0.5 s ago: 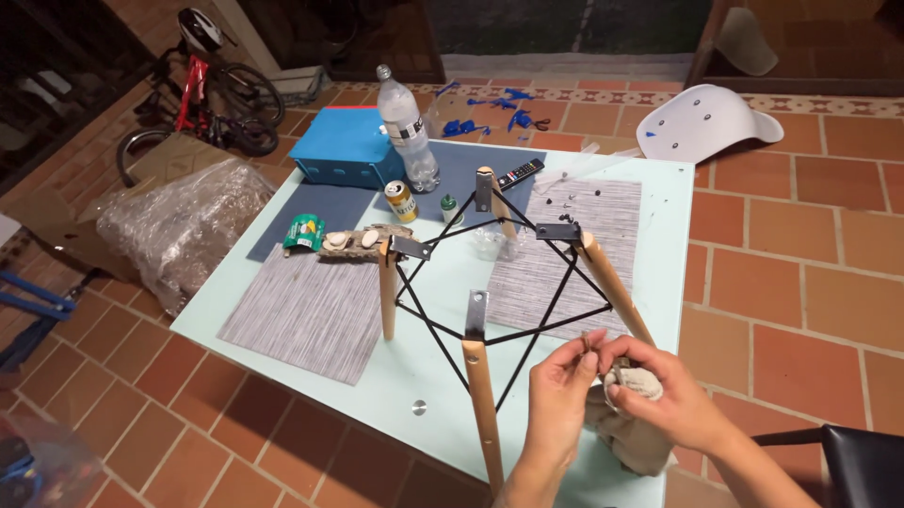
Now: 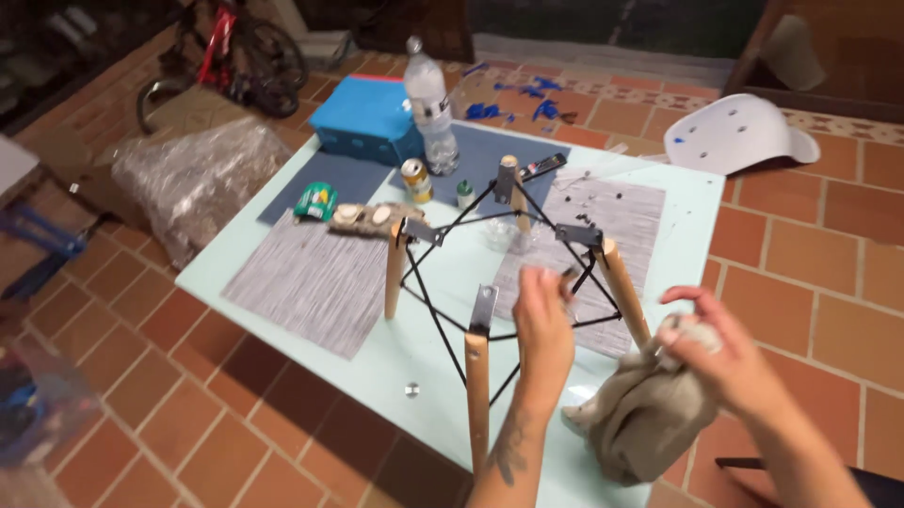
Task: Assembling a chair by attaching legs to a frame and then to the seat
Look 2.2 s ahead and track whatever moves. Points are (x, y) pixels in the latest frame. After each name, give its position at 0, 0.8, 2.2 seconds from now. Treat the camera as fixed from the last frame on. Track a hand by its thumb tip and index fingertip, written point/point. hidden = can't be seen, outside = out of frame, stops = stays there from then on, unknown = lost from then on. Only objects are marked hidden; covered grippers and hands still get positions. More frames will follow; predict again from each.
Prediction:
beige cloth rag: (650, 406) (639, 356) (640, 348)
small metal bolt: (616, 299) (666, 233) (606, 227)
left hand: (542, 277)/(555, 291) (557, 248)/(573, 242) (614, 259)/(576, 233)
right hand: (660, 339)/(658, 307) (650, 242)/(654, 243) (615, 236)/(612, 232)

